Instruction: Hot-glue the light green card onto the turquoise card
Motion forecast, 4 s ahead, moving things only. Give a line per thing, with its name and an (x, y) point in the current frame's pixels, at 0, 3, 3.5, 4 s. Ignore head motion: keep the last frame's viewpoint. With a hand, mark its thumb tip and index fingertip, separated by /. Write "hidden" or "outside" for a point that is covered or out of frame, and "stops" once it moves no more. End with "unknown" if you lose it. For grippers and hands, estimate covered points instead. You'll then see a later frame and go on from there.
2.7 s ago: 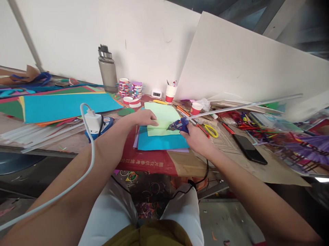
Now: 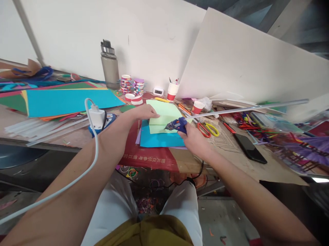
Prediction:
blue hot glue gun: (178, 125) (192, 123) (208, 123) (220, 123)
left hand: (160, 117)/(149, 118) (159, 118)/(149, 115) (159, 127)/(160, 126) (158, 129)/(159, 127)
right hand: (179, 132)/(180, 128) (193, 128)/(195, 126) unknown

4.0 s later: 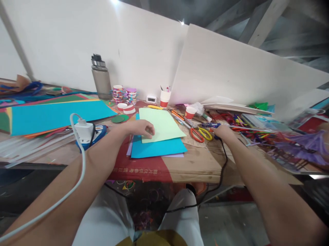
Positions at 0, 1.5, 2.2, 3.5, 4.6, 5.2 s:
left hand: (151, 138)/(153, 136) (160, 140)/(157, 127) (158, 133)/(160, 126) (159, 141)/(156, 128) (159, 145)/(160, 138) (155, 138)/(155, 140)
right hand: (211, 128)/(216, 129) (163, 132)/(166, 124) (159, 131)/(159, 124) (171, 137)/(170, 130) (170, 139)/(168, 138) (172, 135)/(172, 138)

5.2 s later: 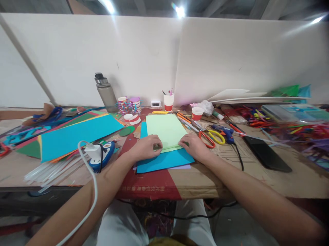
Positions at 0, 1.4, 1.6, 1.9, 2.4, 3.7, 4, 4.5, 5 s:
blue hot glue gun: (224, 131) (221, 129) (219, 127) (215, 123) (188, 141) (197, 138) (202, 136) (204, 137) (205, 137)
right hand: (179, 143)/(179, 146) (223, 135)/(228, 134) unknown

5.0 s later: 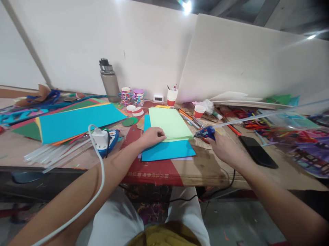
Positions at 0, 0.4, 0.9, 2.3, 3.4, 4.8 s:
blue hot glue gun: (207, 133) (206, 133) (198, 134) (192, 135) (171, 137) (167, 138)
left hand: (165, 137)/(164, 139) (165, 137)/(164, 139) (165, 137)/(164, 139) (161, 138)/(162, 140) (157, 140)/(157, 141) (155, 141)/(156, 142)
right hand: (208, 137)/(210, 139) (207, 138)/(209, 138) (201, 139)/(201, 138) (196, 139)/(196, 138) (173, 143)/(175, 140) (170, 145)/(172, 142)

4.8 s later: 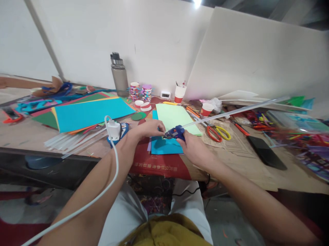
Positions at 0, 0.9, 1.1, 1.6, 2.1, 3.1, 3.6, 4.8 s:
blue hot glue gun: (175, 133) (182, 133) (192, 134) (193, 132) (208, 132) (216, 132) (216, 131) (229, 128)
left hand: (163, 135)/(163, 136) (164, 136)/(163, 136) (164, 136)/(163, 136) (165, 136)/(163, 137) (165, 136)/(163, 137) (165, 136)/(164, 137) (166, 136)/(164, 137) (174, 133)/(175, 122)
right hand: (178, 139)/(180, 136) (185, 139)/(187, 138) (195, 139)/(197, 138) (195, 138)/(197, 138) (210, 137)/(210, 135) (217, 137)/(218, 136) (217, 136)/(218, 135) (195, 122)/(195, 116)

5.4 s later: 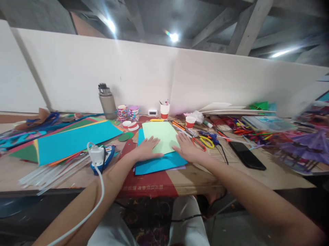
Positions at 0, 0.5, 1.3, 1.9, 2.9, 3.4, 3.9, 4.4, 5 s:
light green card: (161, 137) (161, 137) (161, 137) (161, 137) (159, 131) (171, 116) (162, 116) (157, 119) (159, 118)
right hand: (171, 146)/(175, 136) (156, 146)/(158, 135) (167, 146)/(168, 137) unknown

